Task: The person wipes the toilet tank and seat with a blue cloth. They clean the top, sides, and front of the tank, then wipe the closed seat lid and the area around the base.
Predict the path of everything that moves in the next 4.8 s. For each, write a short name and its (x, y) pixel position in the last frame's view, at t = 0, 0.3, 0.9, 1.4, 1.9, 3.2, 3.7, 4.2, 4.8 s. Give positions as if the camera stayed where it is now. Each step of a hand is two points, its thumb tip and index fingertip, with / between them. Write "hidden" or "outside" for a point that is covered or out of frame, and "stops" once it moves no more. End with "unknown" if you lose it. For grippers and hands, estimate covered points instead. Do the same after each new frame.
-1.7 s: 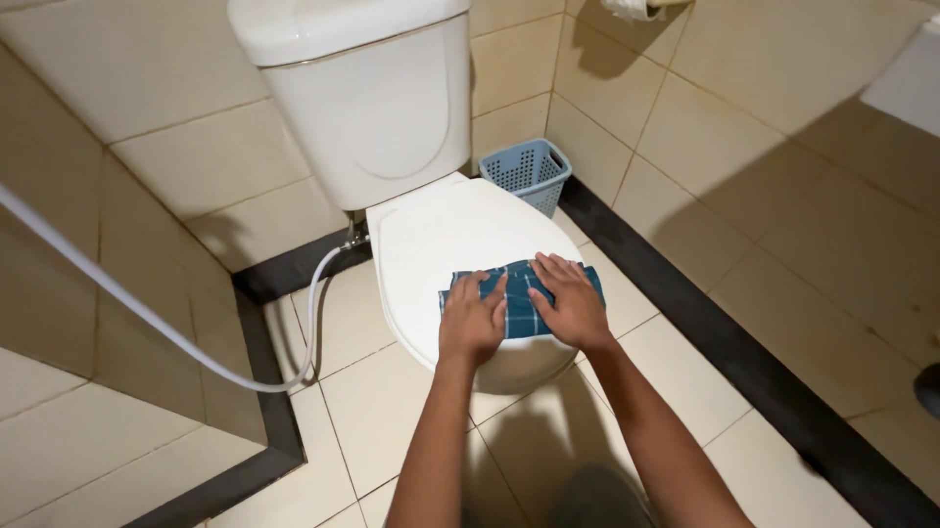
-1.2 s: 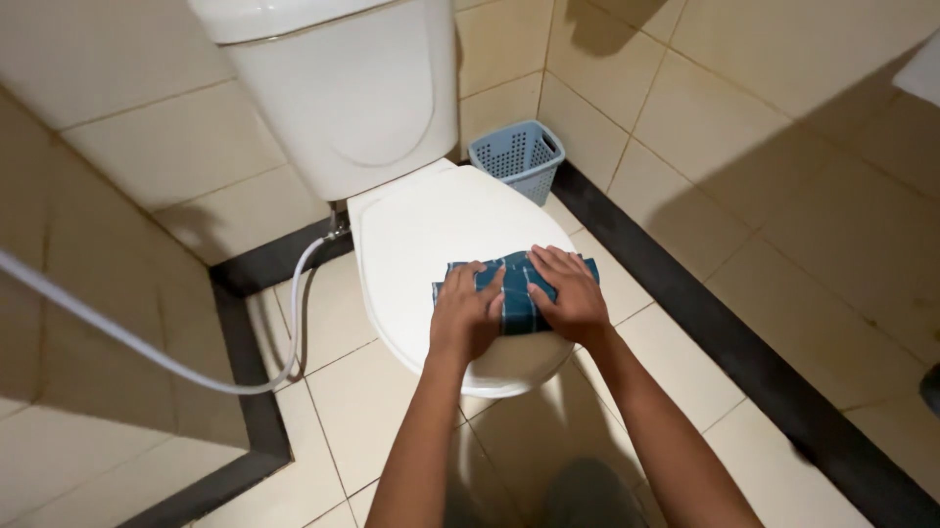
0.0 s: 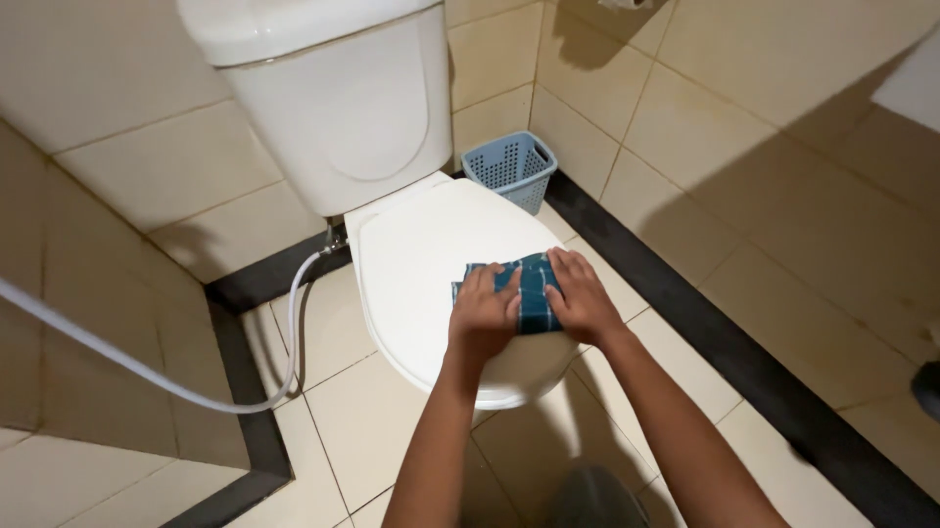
blue checked cloth: (529, 293) (530, 279) (531, 300) (515, 327) (498, 319) (480, 296) (477, 301) (477, 305) (469, 294)
left hand: (515, 300)/(517, 272) (522, 282)/(520, 257) (521, 307)/(518, 278) (500, 348)/(495, 313) (476, 335)/(473, 299) (458, 310)/(453, 276) (456, 316)/(451, 283) (455, 319)/(447, 284) (444, 308)/(434, 275)
right hand: (549, 290)/(552, 252) (548, 272)/(551, 238) (549, 294)/(556, 255) (532, 321)/(533, 278) (511, 310)/(510, 269) (487, 292)/(483, 261) (488, 300)/(493, 277) (488, 300)/(492, 280) (485, 290)/(489, 269)

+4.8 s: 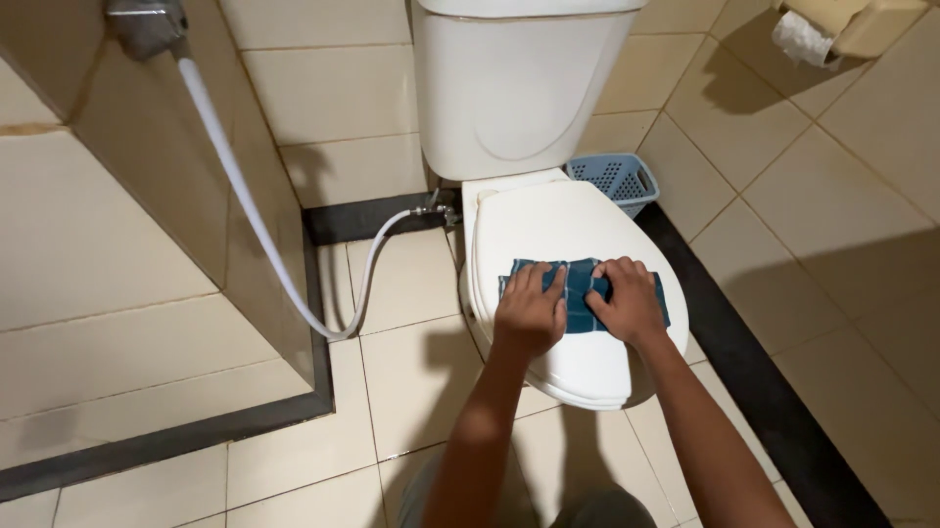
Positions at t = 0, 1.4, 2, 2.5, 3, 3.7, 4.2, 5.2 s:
blue checked cloth: (580, 296) (575, 303) (572, 308) (569, 298) (568, 312) (565, 294) (560, 270) (554, 240)
left hand: (559, 302)/(561, 269) (555, 306)/(558, 273) (550, 314)/(553, 275) (547, 303)/(550, 265) (545, 317)/(546, 280) (541, 300)/(548, 260) (538, 279)/(544, 240) (535, 246)/(540, 210)
right hand: (590, 297)/(599, 279) (584, 305)/(593, 284) (581, 308)/(590, 291) (578, 301)/(588, 281) (578, 315)/(587, 294) (573, 296)/(583, 277) (569, 273)/(577, 256) (561, 243)/(570, 228)

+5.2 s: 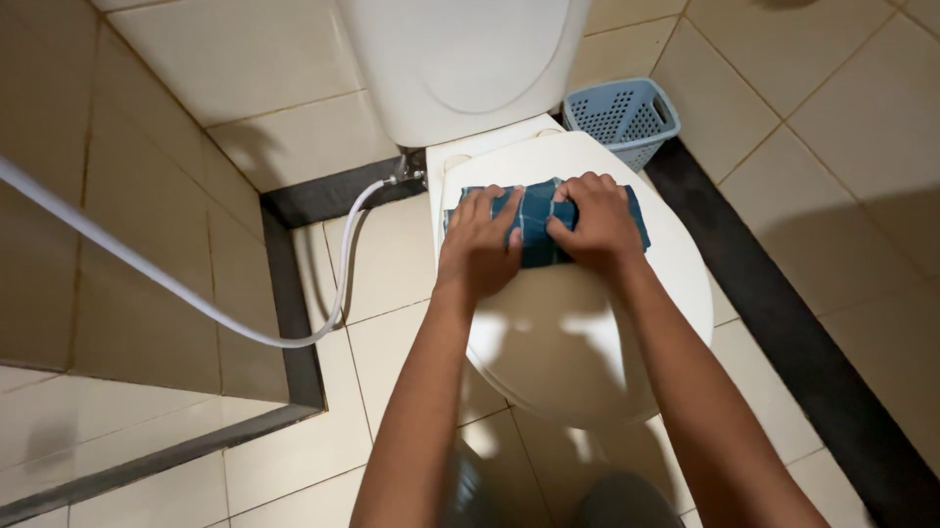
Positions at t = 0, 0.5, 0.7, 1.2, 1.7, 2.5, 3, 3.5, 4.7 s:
blue checked cloth: (540, 223) (540, 213) (539, 208) (539, 199) (537, 193) (536, 183) (536, 189) (543, 259) (533, 276)
left hand: (516, 234)/(519, 187) (515, 221)/(517, 177) (514, 217)/(517, 172) (513, 209)/(516, 162) (512, 200)/(515, 155) (512, 191)/(514, 147) (512, 197)/(510, 153) (515, 272)/(508, 226) (498, 287)/(488, 234)
right hand: (551, 224)/(561, 203) (551, 212)/(561, 193) (550, 207)/(561, 189) (549, 198)/(559, 180) (548, 190)/(558, 173) (546, 182)/(558, 166) (543, 193)/(552, 160) (549, 271)/(555, 227) (534, 288)/(540, 237)

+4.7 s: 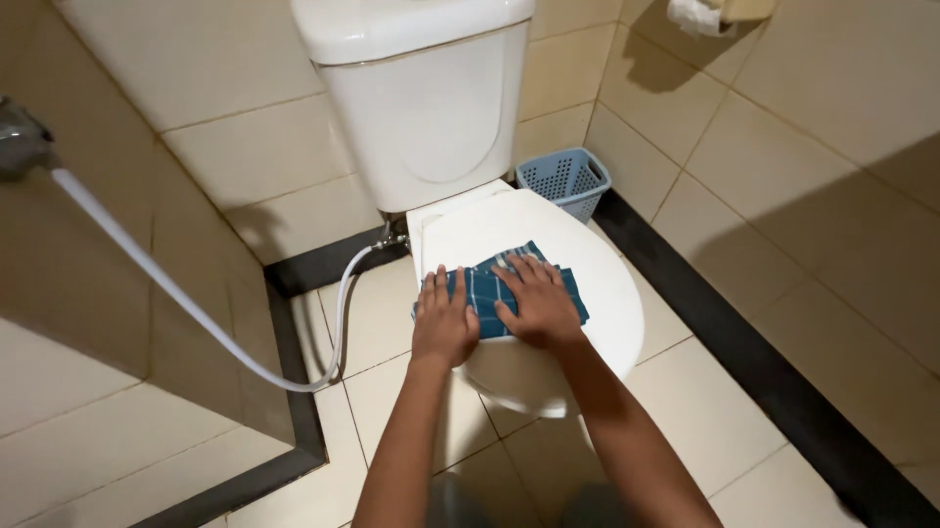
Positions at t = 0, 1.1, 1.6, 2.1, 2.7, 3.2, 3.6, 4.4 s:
blue checked cloth: (496, 298) (474, 243) (479, 286) (496, 332) (490, 313) (476, 272) (471, 266) (502, 315)
left hand: (470, 310)/(458, 268) (447, 259)/(432, 223) (448, 304)/(430, 267) (470, 354)/(439, 320) (472, 310)/(434, 289) (455, 277)/(423, 256) (452, 272)/(419, 253) (487, 314)/(450, 286)
right hand: (498, 306)/(498, 266) (472, 252)/(470, 217) (475, 298)/(475, 259) (491, 350)/(486, 308) (486, 322)/(482, 285) (466, 284)/(465, 250) (460, 279)/(459, 244) (504, 327)/(504, 289)

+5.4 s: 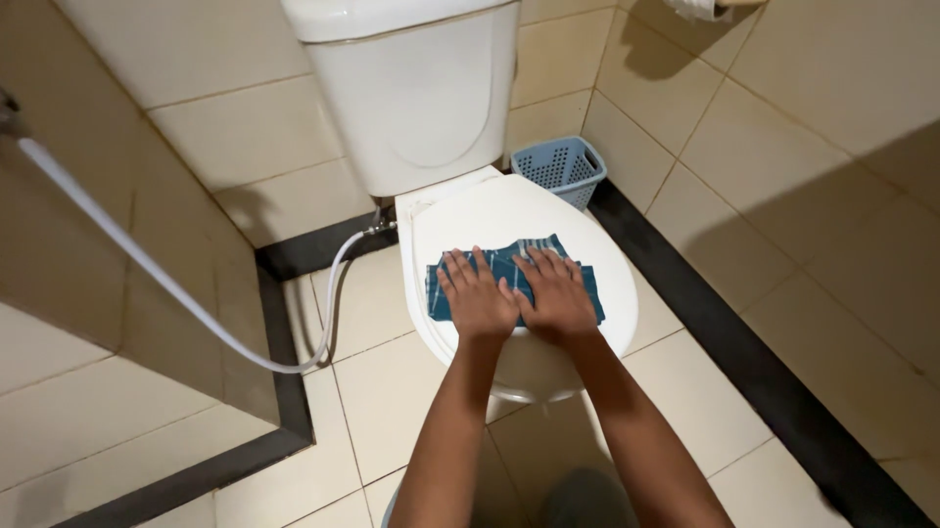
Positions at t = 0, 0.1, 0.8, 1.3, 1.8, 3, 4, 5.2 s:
blue checked cloth: (513, 285) (511, 278) (515, 297) (520, 325) (522, 306) (525, 289) (530, 295) (528, 265)
left hand: (504, 281)/(470, 249) (504, 275)/(471, 244) (506, 296)/(475, 262) (510, 323)/(479, 286) (514, 304)/(484, 267) (518, 287)/(491, 255) (512, 305)/(510, 281) (510, 271)/(510, 252)
right hand: (517, 292)/(517, 255) (517, 286)/(518, 250) (520, 307)/(524, 270) (526, 339)/(530, 296) (528, 319)/(532, 279) (531, 299)/(535, 261) (535, 302)/(539, 276) (536, 266)/(545, 249)

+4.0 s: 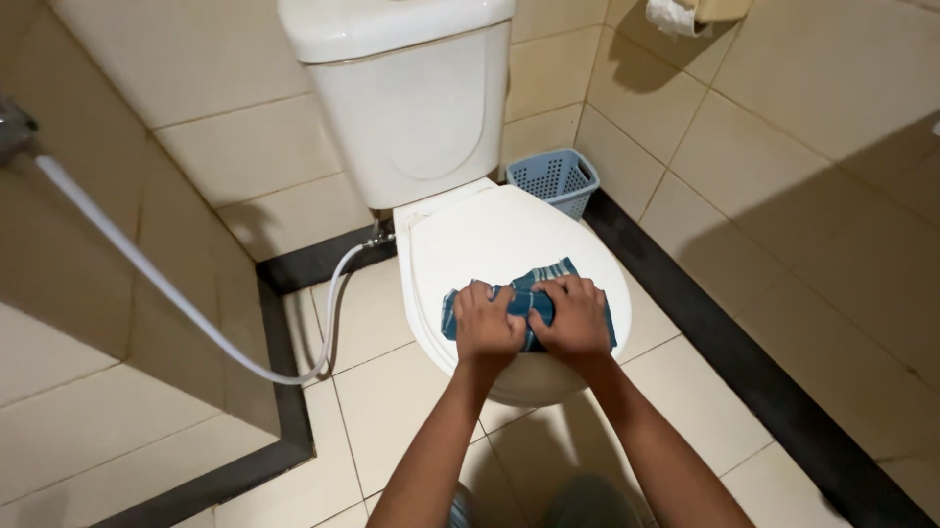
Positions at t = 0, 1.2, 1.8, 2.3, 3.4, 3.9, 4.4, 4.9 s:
blue checked cloth: (529, 308) (526, 279) (525, 258) (531, 282) (547, 318) (552, 293) (556, 270) (556, 253)
left hand: (512, 318)/(509, 295) (509, 285)/(509, 267) (511, 260)/(510, 243) (516, 292)/(514, 267) (531, 333)/(532, 304) (539, 306)/(540, 279) (545, 280)/(547, 256) (547, 257)/(547, 235)
right hand: (534, 315)/(538, 289) (535, 280)/(543, 263) (535, 262)/(541, 246) (542, 287)/(549, 267) (563, 327)/(564, 301) (567, 301)/(569, 278) (571, 277)/(575, 256) (572, 259)/(576, 240)

